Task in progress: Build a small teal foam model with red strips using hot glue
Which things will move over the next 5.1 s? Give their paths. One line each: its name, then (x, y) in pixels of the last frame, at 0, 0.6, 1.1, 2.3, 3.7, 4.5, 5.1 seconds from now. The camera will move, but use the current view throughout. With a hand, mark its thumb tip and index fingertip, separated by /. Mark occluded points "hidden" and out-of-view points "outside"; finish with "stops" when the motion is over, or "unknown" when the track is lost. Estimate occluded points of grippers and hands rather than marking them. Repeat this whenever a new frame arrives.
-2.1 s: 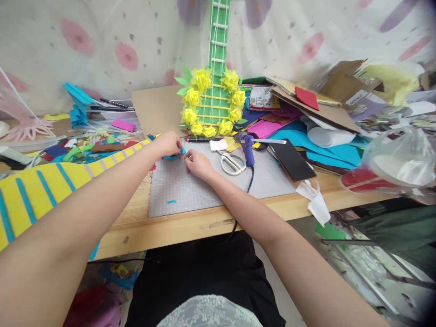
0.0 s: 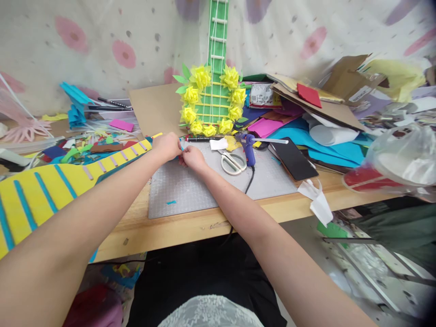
teal foam model with red strips: (180, 152) (181, 153) (180, 152) (169, 151) (171, 161) (182, 157) (182, 154)
left hand: (181, 153)/(179, 151) (180, 154)/(180, 153) (180, 156)/(181, 153) (160, 150)/(158, 148) (140, 150)/(137, 138) (191, 172)/(170, 146) (189, 168)/(170, 146)
right hand: (181, 155)/(180, 157) (183, 158)/(184, 163) (181, 157)/(183, 164) (193, 149)/(191, 154) (177, 157)/(187, 150) (188, 156)/(199, 150) (187, 155)/(197, 152)

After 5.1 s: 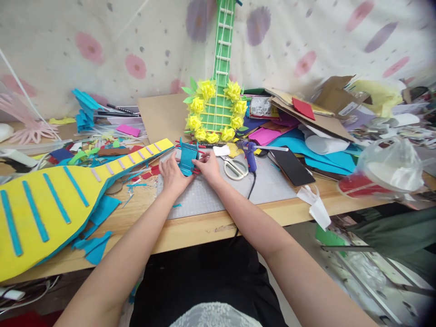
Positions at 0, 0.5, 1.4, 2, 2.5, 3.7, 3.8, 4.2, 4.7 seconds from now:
purple hot glue gun: (250, 153) (250, 153) (250, 153) (249, 150) (252, 146) (207, 146) (206, 145) (201, 142) (199, 141)
small teal foam square: (189, 153) (190, 155) (207, 156) (202, 160) stops
left hand: (194, 173)/(177, 151) (195, 172)/(178, 151) (177, 156)/(164, 145) (175, 156)/(169, 141) (173, 162)/(167, 153) (169, 158)/(171, 156) stops
right hand: (193, 160)/(202, 157) (193, 161)/(209, 144) (213, 156)/(217, 146) (241, 166)/(252, 170) (243, 148)/(246, 151) (198, 153)/(206, 160) (198, 152)/(206, 159) (193, 150)/(201, 154) (191, 150)/(199, 152)

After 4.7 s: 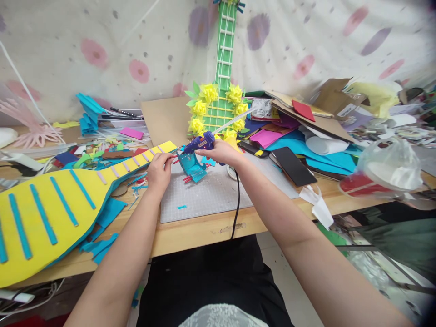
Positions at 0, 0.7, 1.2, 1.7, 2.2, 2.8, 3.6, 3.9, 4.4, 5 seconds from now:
purple hot glue gun: (202, 143) (204, 142) (201, 144) (203, 144) (205, 144) (203, 144) (203, 143) (208, 143) (249, 147) (252, 152)
right hand: (195, 152)/(203, 154) (196, 152)/(203, 155) (194, 153)/(199, 153) (195, 153)/(200, 152) (198, 152)/(202, 151) (195, 152)/(199, 151) (196, 152)/(200, 151) (200, 151)/(203, 151) (239, 150)/(242, 154) (245, 159)/(256, 156)

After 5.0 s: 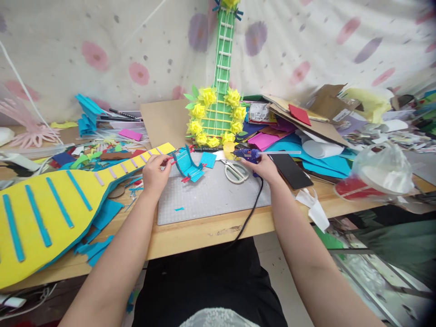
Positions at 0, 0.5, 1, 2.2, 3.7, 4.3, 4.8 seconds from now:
left hand: (168, 161)/(171, 159) (169, 161)/(171, 160) (169, 161)/(171, 160) (177, 160)/(171, 154) (180, 159)/(170, 155) (180, 159)/(170, 156) (177, 157)/(165, 154)
right hand: (243, 162)/(254, 159) (199, 151)/(205, 142) (187, 153)/(189, 139) (187, 157)/(189, 137) (189, 157)/(189, 141) (189, 158)/(191, 142) (210, 161)/(208, 149)

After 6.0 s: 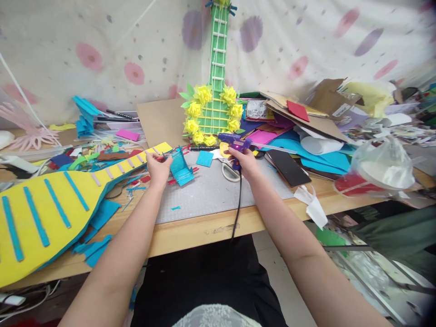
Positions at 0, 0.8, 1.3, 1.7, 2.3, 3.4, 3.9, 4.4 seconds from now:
purple hot glue gun: (236, 144) (200, 154) stops
right hand: (229, 148)/(230, 149) (193, 160)/(197, 159) stops

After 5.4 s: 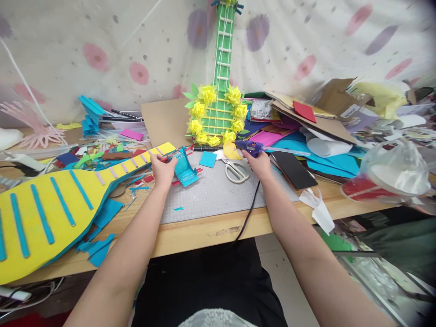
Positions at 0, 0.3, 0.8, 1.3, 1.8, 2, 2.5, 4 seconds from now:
right hand: (243, 151)/(246, 153) (239, 155)/(246, 156) (245, 160)/(259, 162) (195, 155)/(202, 145) (188, 157)/(189, 142) (188, 158)/(187, 142) (189, 159)/(189, 144) (190, 159)/(191, 148)

